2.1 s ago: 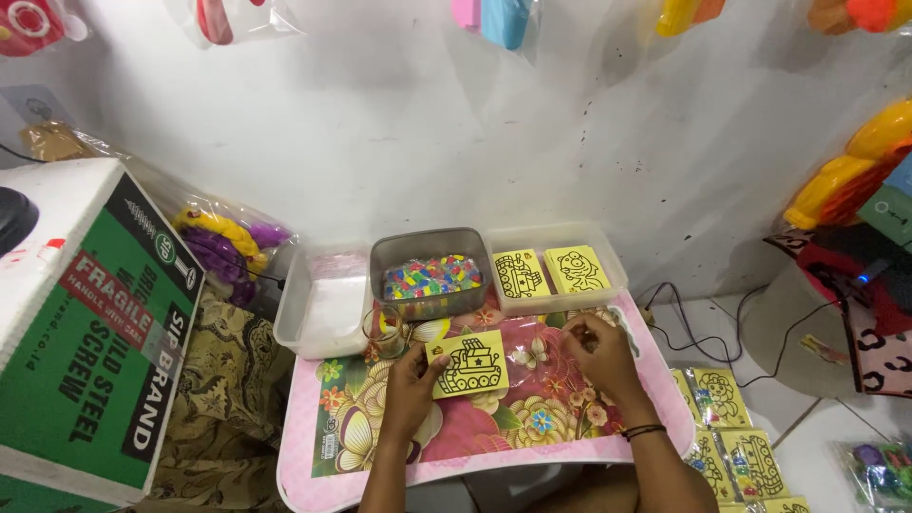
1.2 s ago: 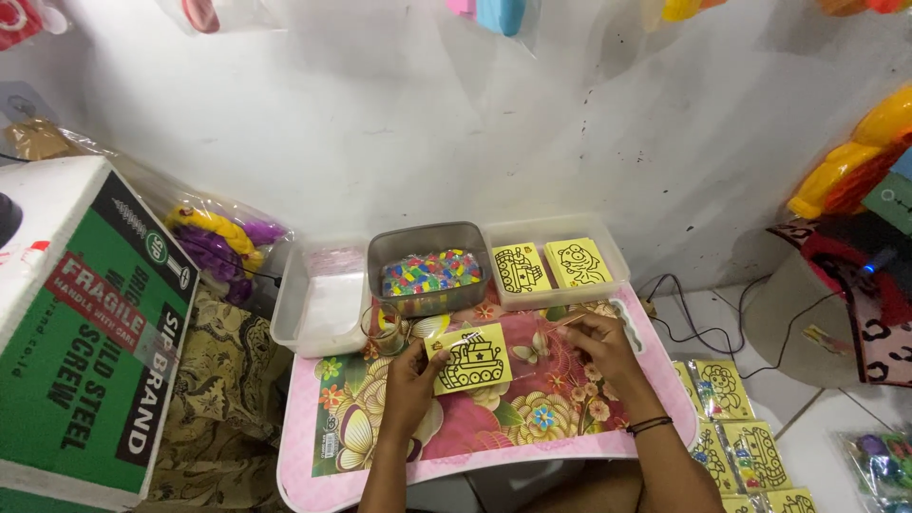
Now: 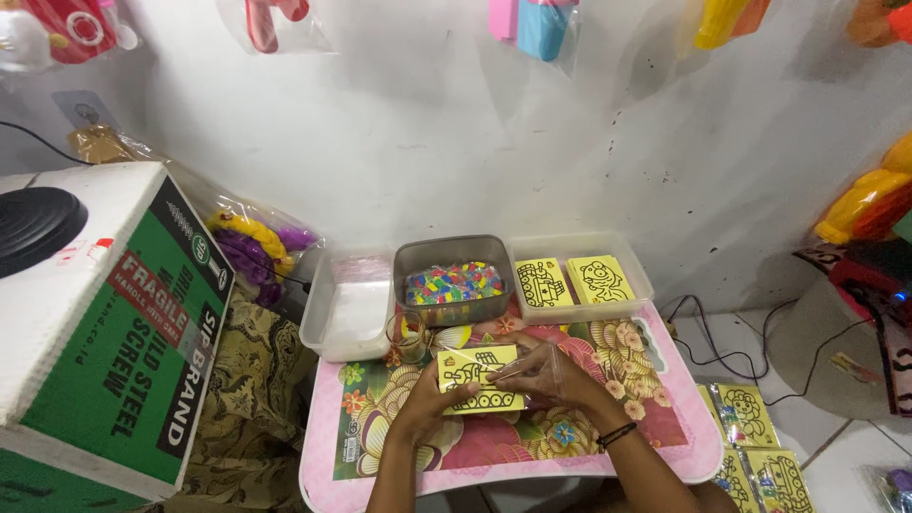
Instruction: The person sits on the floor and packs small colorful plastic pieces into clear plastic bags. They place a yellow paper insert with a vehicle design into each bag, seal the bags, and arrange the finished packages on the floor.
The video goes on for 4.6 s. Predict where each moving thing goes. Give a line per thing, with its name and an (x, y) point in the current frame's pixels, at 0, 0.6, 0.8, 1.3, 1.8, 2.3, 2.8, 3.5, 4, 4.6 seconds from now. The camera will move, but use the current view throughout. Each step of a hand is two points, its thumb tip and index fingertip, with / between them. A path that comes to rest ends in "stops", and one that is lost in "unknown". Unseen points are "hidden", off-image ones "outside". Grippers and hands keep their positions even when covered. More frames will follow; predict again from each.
right hand: (499, 389)/(491, 374) (522, 371)/(522, 362) (518, 369)/(519, 365) (501, 379)/(501, 372) (521, 363)/(512, 369) (523, 368)/(505, 378) (561, 340)/(566, 359) (570, 340)/(591, 367) (572, 342)/(592, 369) (482, 265)/(500, 271)

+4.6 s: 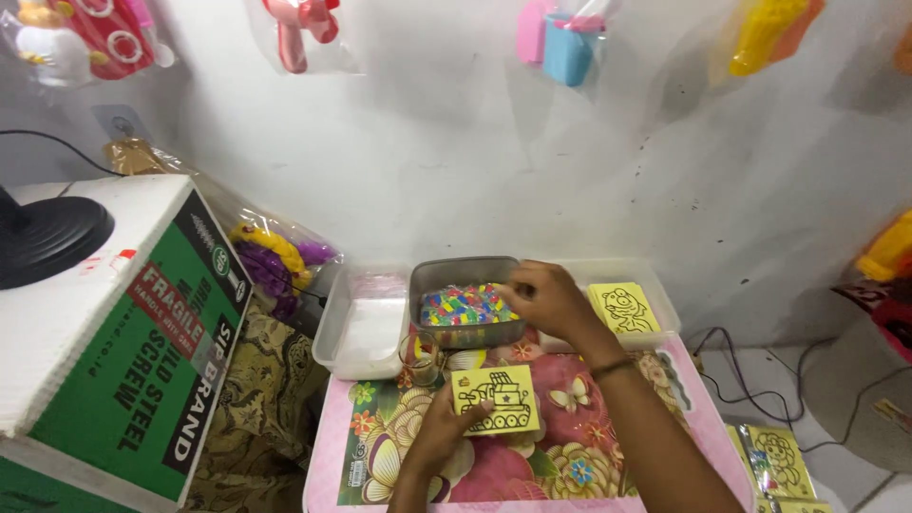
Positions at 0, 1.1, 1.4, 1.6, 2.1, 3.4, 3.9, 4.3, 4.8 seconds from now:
small packet of colorful pieces: hidden (490, 294) (582, 358) (588, 381) (579, 383) (560, 388) (558, 386) stops
right hand: (502, 293)/(521, 299) (494, 302)/(496, 298) (586, 360)/(593, 328) (595, 386)/(604, 351) (580, 372)/(572, 346) (570, 392)/(570, 372) (571, 389)/(572, 371) (557, 396)/(564, 380) (564, 383)/(568, 374)

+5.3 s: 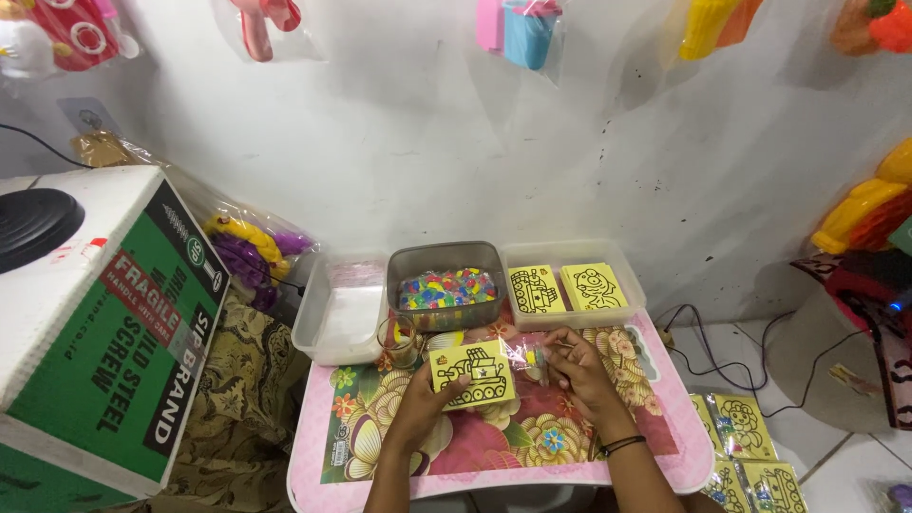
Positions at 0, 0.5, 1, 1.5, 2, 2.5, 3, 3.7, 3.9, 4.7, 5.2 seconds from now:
clear plastic bag: (499, 369) (499, 368) (501, 369) (499, 366) (501, 367) (500, 366) (500, 365) (502, 372) (504, 375) (506, 384) (505, 387)
small packet of colorful pieces: (532, 359) (526, 366) (544, 359) (559, 353) (565, 346) (565, 348) (561, 350) (528, 367) (532, 367) (507, 384) (496, 380)
left hand: (465, 381)/(461, 367) (467, 383)/(461, 367) (468, 384)/(464, 369) (464, 381)/(461, 367) (466, 381)/(462, 367) (465, 379)/(461, 369) (464, 379)/(460, 367) (470, 386)/(467, 369) (474, 394)/(467, 370) (479, 401)/(475, 378) (480, 391)/(476, 379)
right hand: (545, 355)/(547, 345) (537, 366)/(534, 347) (535, 371)/(532, 340) (549, 359)/(547, 346) (555, 349)/(554, 338) (558, 351)/(556, 342) (551, 354)/(549, 343) (539, 368)/(536, 350) (532, 372)/(537, 352) (514, 383)/(514, 340) (508, 379)/(509, 387)

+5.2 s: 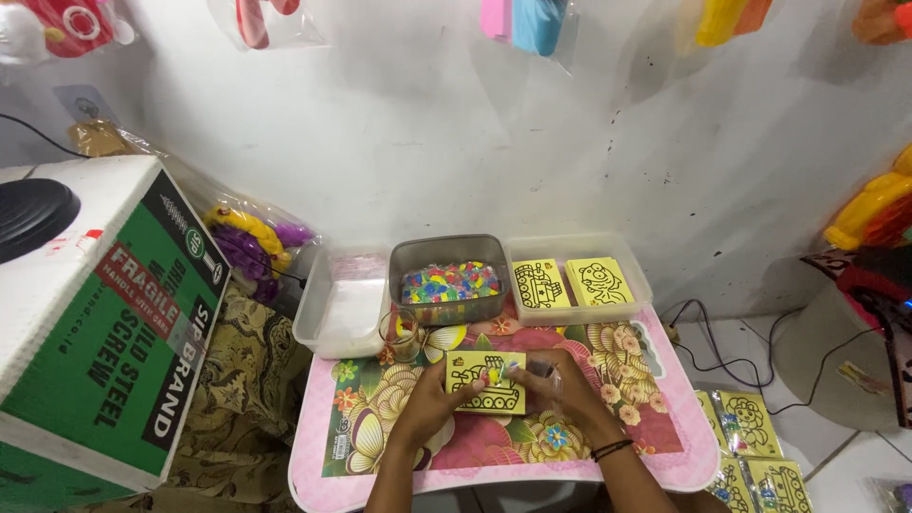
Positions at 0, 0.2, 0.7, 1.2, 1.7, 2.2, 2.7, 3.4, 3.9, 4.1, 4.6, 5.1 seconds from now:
yellow card with tank drawing: (486, 382) (486, 385) (494, 389) (496, 388) (505, 414) (497, 366) (496, 364) (493, 359) (496, 366) stops
clear plastic bag: (506, 382) (506, 385) (513, 388) (513, 386) (517, 405) (502, 354) (500, 353) (494, 349) (499, 355) stops
small packet of colorful pieces: (497, 375) (497, 379) (494, 374) (492, 372) (494, 397) (481, 368) (486, 372) (483, 366) (486, 373) stops
left hand: (481, 386)/(477, 373) (483, 388)/(478, 375) (477, 383)/(483, 382) (481, 384)/(486, 383) (480, 395)/(487, 396) (469, 374)/(469, 364) stops
right hand: (510, 375)/(510, 382) (515, 375)/(506, 367) (508, 379)/(509, 374) (512, 378)/(514, 375) (512, 397)/(515, 389) (552, 338)/(530, 349) (523, 371)/(521, 373) (520, 383)/(515, 353) (523, 377)/(519, 350) (521, 378)/(521, 355) (522, 380)/(520, 351) (528, 369)/(528, 334)

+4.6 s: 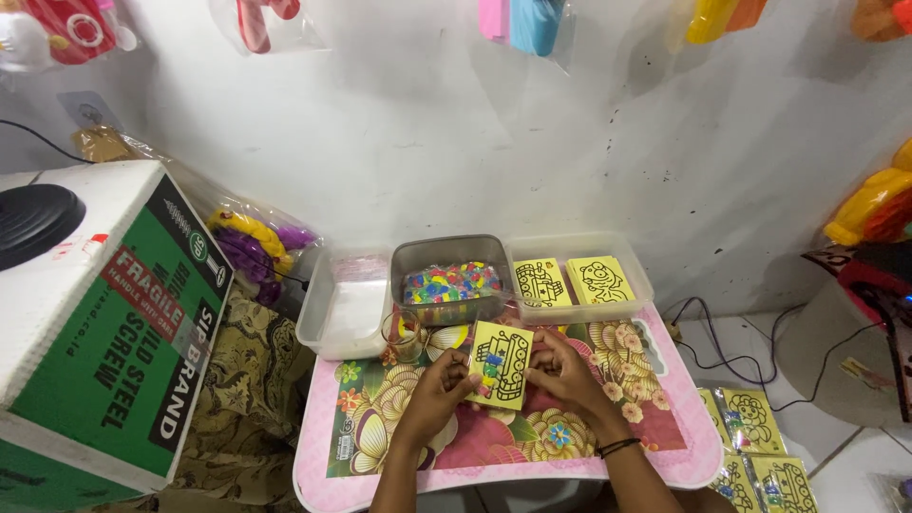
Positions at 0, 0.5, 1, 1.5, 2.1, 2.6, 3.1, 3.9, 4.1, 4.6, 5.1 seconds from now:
yellow card with tank drawing: (500, 365) (503, 365) (502, 386) (503, 394) (505, 399) (504, 397) (513, 403) (510, 385) (510, 384) (502, 385) (501, 385)
clear plastic bag: (503, 353) (506, 353) (502, 374) (503, 380) (505, 386) (504, 385) (512, 396) (508, 383) (509, 382) (501, 384) (499, 383)
small packet of colorful pieces: (490, 372) (491, 372) (495, 397) (494, 404) (496, 409) (495, 407) (507, 416) (503, 395) (503, 394) (494, 397) (494, 394)
left hand: (479, 380)/(474, 368) (477, 379)/(476, 363) (471, 371)/(473, 356) (473, 376)/(474, 361) (479, 383)/(475, 336) (476, 379)/(478, 350) (473, 370)/(477, 372) (463, 362)/(465, 350) (468, 370)/(464, 348) (477, 375)/(470, 345) (475, 374)/(468, 348)
right hand: (524, 378)/(522, 349) (530, 367)/(529, 332) (524, 380)/(519, 369) (521, 376)/(513, 331) (528, 370)/(522, 356) (526, 371)/(521, 354) (529, 367)/(526, 364) (526, 352)/(526, 359) (526, 352)/(525, 356) (524, 361)/(518, 338) (525, 371)/(521, 333)

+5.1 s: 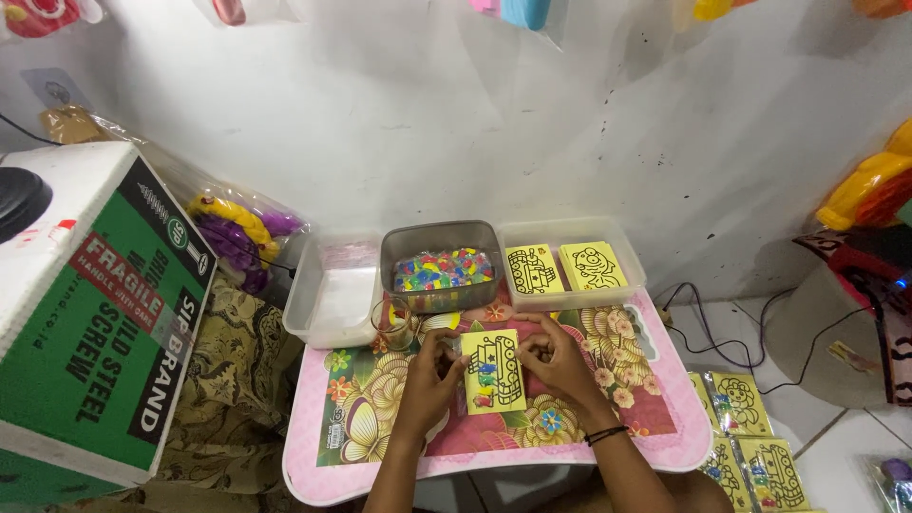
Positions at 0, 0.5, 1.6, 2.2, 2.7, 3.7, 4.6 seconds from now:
yellow card with tank drawing: (493, 372) (502, 364) (498, 369) (498, 369) (501, 380) (503, 372) (557, 321)
clear plastic bag: (492, 370) (500, 363) (498, 367) (498, 367) (500, 378) (501, 372) (555, 319)
small packet of colorful pieces: (486, 382) (492, 374) (492, 379) (492, 379) (491, 388) (496, 382) (547, 321)
left hand: (467, 361)/(460, 335) (478, 368)/(477, 339) (488, 374)/(483, 338) (489, 374)/(485, 339) (475, 364)/(470, 333) (481, 362)/(472, 342) (484, 364)/(485, 359)
right hand: (518, 358)/(513, 320) (520, 347)/(515, 327) (497, 366)/(496, 335) (510, 350)/(510, 314) (521, 367)/(521, 305) (518, 366)/(522, 311) (571, 321)/(588, 285)

